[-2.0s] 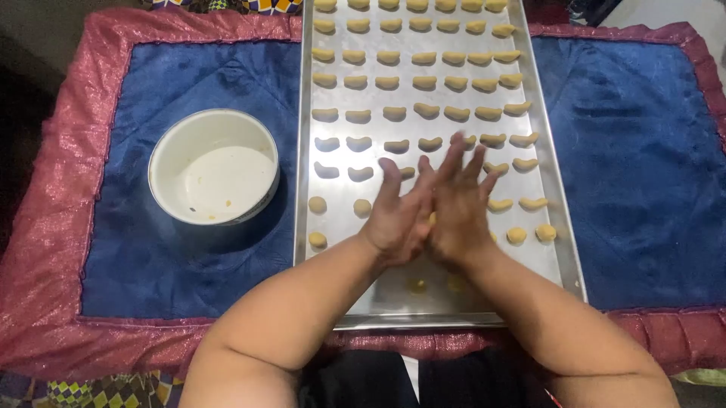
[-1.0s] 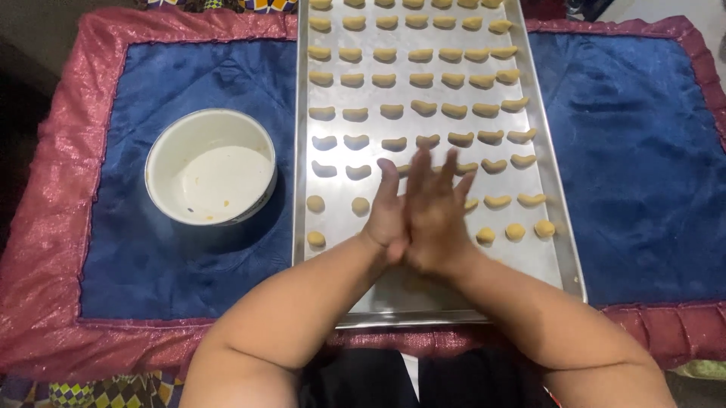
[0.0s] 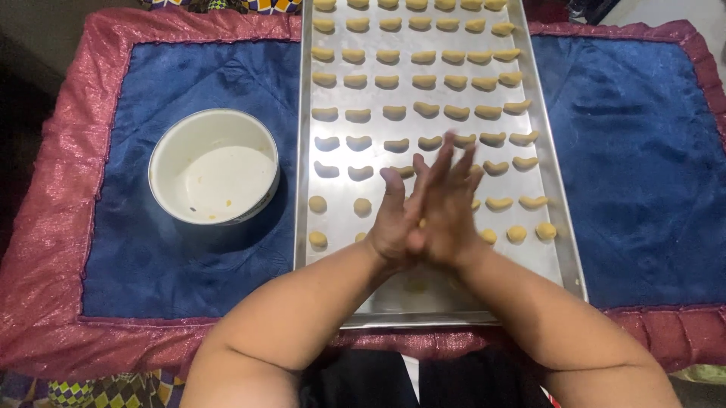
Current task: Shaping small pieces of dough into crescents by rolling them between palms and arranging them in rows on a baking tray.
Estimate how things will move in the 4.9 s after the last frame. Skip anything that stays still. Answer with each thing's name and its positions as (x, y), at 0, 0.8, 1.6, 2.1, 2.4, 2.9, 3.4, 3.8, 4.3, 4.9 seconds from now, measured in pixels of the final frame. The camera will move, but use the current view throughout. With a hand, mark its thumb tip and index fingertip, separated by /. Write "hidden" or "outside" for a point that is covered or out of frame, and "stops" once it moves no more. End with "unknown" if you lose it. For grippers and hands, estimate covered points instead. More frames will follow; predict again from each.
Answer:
yellow dough piece: (423, 223) hidden (422, 212) (420, 207) (422, 216) (412, 219) hidden hidden hidden hidden
left hand: (401, 195)/(464, 138) (380, 172)/(442, 152) (369, 167)/(442, 156) (363, 161)/(415, 148) (432, 162)/(413, 138) (387, 154)/(425, 151) (396, 161)/(453, 169) (391, 266)/(416, 162) (374, 156)/(437, 151) (397, 184)/(450, 160)
right hand: (409, 249)/(443, 148) (410, 217)/(463, 130) (429, 213)/(466, 129) (421, 216)/(422, 202) (423, 218)/(418, 220) (415, 217)/(411, 222) (398, 191)/(411, 137) (399, 250)/(438, 152) (378, 252)/(419, 172) (409, 271)/(443, 163)

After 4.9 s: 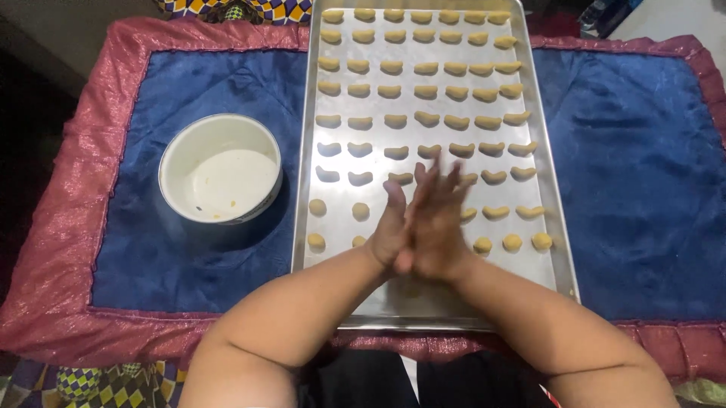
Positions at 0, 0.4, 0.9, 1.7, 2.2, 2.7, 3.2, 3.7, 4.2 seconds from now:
yellow dough piece: hidden hidden hidden (415, 201) (441, 182) (433, 209) (434, 211) (434, 211) hidden
left hand: (392, 187)/(443, 165) (386, 180)/(439, 159) (390, 174)/(431, 160) (360, 159)/(405, 137) (393, 138)/(381, 129) (379, 135)/(373, 135) (378, 139)/(373, 138) (376, 138)/(376, 135) (382, 140)/(383, 137)
right hand: (401, 272)/(437, 168) (395, 242)/(443, 156) (395, 229)/(433, 160) (422, 205)/(417, 195) (453, 190)/(450, 187) (446, 218)/(437, 208) (472, 198)/(469, 184) (458, 204)/(456, 188) (407, 210)/(399, 201)

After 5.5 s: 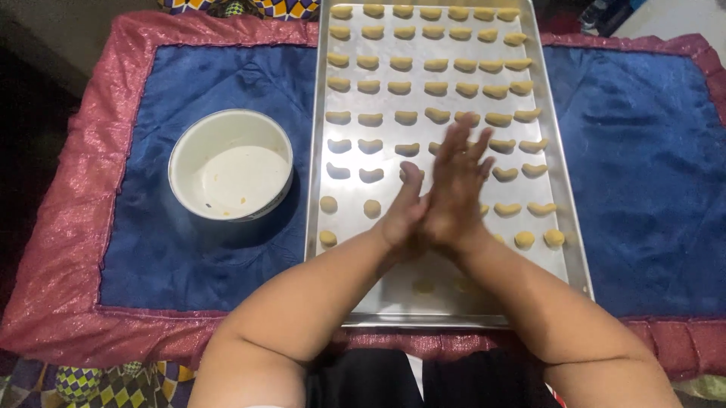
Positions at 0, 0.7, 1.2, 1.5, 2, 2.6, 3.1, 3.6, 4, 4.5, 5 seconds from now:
left hand: (424, 191)/(454, 164) (379, 144)/(455, 132) (404, 170)/(471, 197) (375, 132)/(460, 117) (389, 172)/(463, 165) (379, 162)/(441, 155) (381, 151)/(437, 148) (380, 158)/(452, 146) (374, 155)/(474, 135) (398, 169)/(464, 165) (411, 170)/(452, 145)
right hand: (423, 187)/(449, 124) (406, 214)/(445, 136) (413, 188)/(452, 131) (408, 193)/(447, 140) (424, 190)/(460, 133) (386, 279)/(407, 181) (392, 262)/(399, 182) (416, 216)/(460, 134) (405, 208)/(458, 142) (422, 222)/(469, 130) (390, 272)/(426, 162)

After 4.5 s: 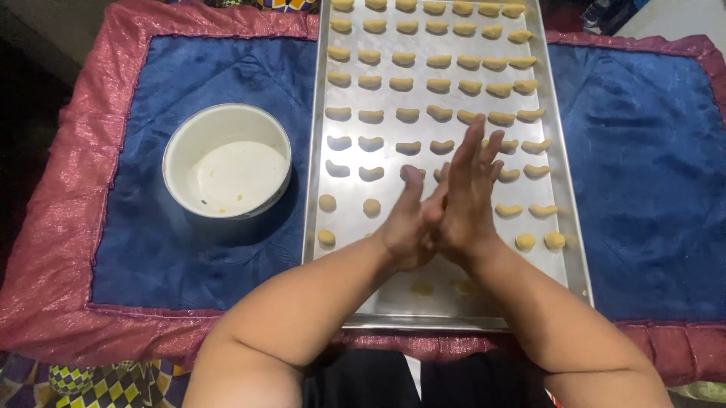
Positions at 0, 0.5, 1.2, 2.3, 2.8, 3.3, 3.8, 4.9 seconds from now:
yellow dough piece: hidden hidden hidden hidden (433, 223) hidden hidden (410, 199)
left hand: (399, 167)/(465, 164) (413, 168)/(455, 143) (382, 163)/(441, 151) (381, 162)/(440, 173) (406, 192)/(455, 156) (404, 281)/(440, 157) (386, 166)/(446, 143) (403, 146)/(403, 127)
right hand: (423, 222)/(473, 129) (391, 272)/(430, 161) (419, 220)/(459, 134) (387, 287)/(408, 181) (427, 254)/(455, 145) (418, 260)/(453, 152) (399, 267)/(433, 164) (414, 205)/(407, 204)

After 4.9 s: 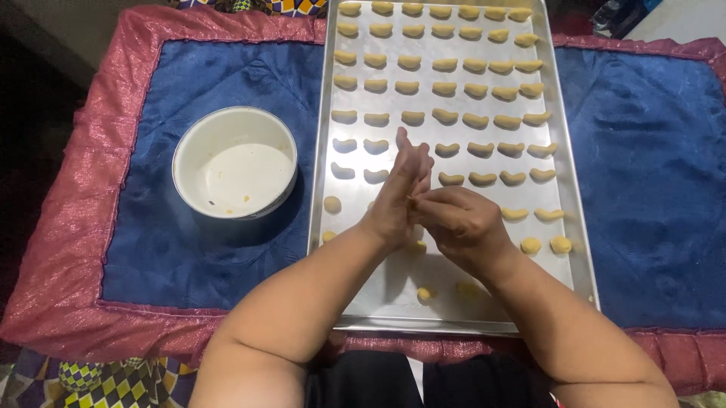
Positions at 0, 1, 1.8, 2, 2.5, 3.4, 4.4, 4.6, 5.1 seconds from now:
left hand: (405, 148)/(406, 129) (374, 109)/(362, 109) (420, 163)/(418, 136) (399, 220)/(401, 196) (394, 215)/(398, 195) (388, 211)/(391, 199) (391, 217)/(397, 207) (395, 218)/(401, 209) (402, 221)/(406, 207)
right hand: (416, 207)/(409, 205) (423, 206)/(418, 201) (449, 197)/(447, 189) (436, 214)/(428, 203) (440, 217)/(425, 211) (498, 188)/(486, 178) (533, 180)/(530, 169) (530, 186)/(528, 171) (451, 218)/(445, 208)

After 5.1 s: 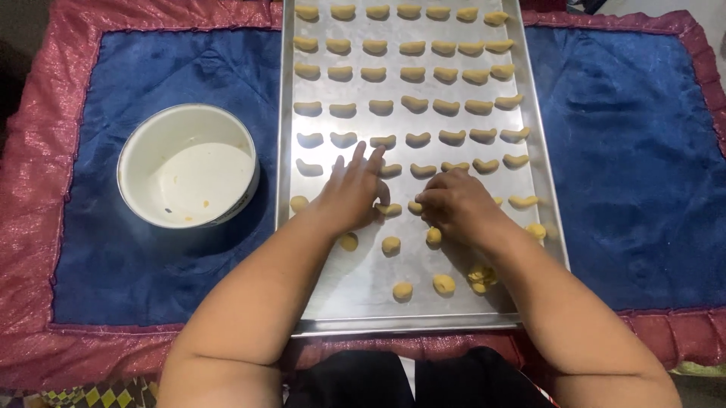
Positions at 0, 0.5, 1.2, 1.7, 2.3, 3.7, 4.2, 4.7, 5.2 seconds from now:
left hand: (377, 220)/(381, 205) (367, 218)/(373, 203) (374, 217)/(382, 201) (366, 211)/(376, 196) (372, 213)/(381, 206) (357, 211)/(363, 197) (372, 189)/(387, 193) (322, 176)/(385, 176) (328, 172)/(405, 173)
right hand: (427, 214)/(421, 203) (472, 203)/(470, 184) (480, 209)/(473, 183) (493, 220)/(487, 205) (502, 198)/(501, 173) (452, 210)/(449, 182) (347, 236)/(351, 145) (330, 333)/(334, 214) (360, 224)/(397, 144)

